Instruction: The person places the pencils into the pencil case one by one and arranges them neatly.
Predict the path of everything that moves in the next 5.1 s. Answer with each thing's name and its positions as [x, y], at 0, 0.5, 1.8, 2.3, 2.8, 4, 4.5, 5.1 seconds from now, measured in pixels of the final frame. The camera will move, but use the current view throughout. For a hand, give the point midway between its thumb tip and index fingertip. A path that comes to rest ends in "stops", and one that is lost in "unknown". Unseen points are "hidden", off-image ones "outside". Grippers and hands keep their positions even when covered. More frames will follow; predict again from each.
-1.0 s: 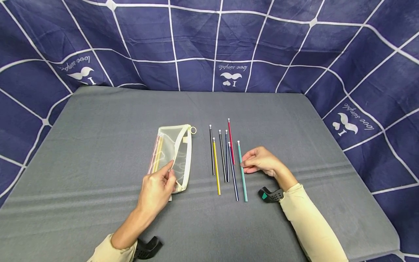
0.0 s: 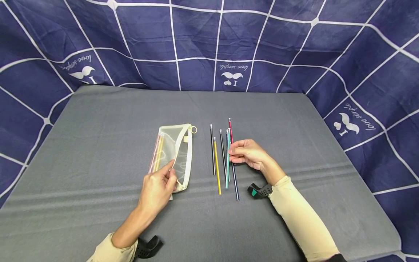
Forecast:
teal pencil: [228, 159] [216, 152] [188, 155] [184, 156] hidden hidden hidden hidden
right hand: [229, 152] [217, 147] [186, 151] [181, 154] [179, 153] [193, 150] [205, 146] [220, 139]

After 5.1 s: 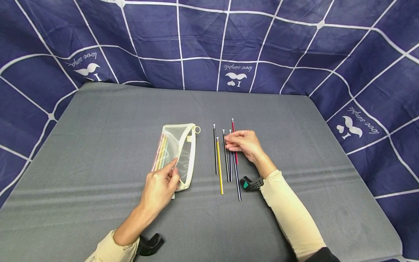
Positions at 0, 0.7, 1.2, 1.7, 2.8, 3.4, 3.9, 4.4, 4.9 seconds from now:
red pencil: [235, 141] [235, 141] [235, 141] [236, 142] [241, 139] [235, 138] [226, 140] [212, 145] [201, 146]
right hand: [224, 139] [235, 138] [232, 140] [233, 140] [240, 137] [234, 137] [225, 139] [211, 144] [198, 146]

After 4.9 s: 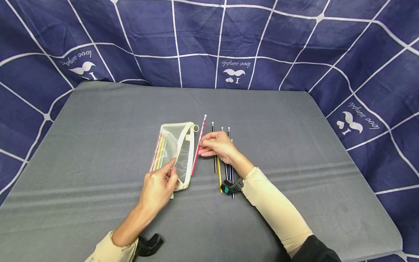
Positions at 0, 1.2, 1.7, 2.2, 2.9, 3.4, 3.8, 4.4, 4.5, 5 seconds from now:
right hand: [197, 145] [182, 156] [183, 154] [186, 154] [201, 153] [220, 153] [230, 155] [231, 161] [231, 162] [234, 164]

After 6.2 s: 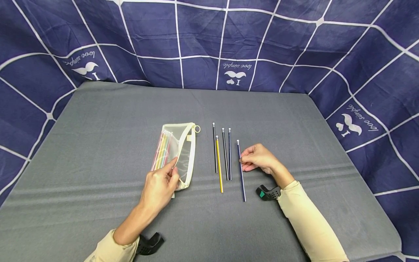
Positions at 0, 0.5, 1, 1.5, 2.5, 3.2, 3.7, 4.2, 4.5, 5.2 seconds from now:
dark blue pencil: [242, 170] [240, 166] [237, 162] [231, 152] [206, 147] [194, 152] [190, 155] [188, 155] [187, 155] hidden
right hand: [239, 163] [239, 159] [238, 153] [231, 145] [208, 139] [195, 145] [189, 147] [186, 149] stops

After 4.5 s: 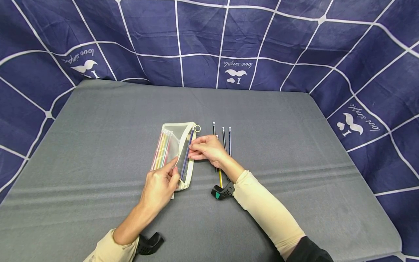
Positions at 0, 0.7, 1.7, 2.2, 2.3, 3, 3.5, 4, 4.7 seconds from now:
right hand: [185, 149] [183, 149] [199, 146] [210, 145] [211, 145] [227, 144] [226, 147] stops

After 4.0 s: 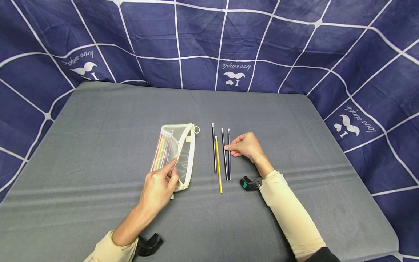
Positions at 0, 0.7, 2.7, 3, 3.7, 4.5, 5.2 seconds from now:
dark blue pencil: [229, 154] [229, 154] [211, 149] [205, 147] [191, 154] [183, 157] [180, 158]
right hand: [225, 149] [226, 149] [213, 142] [206, 140] [189, 149] [183, 153] [185, 151]

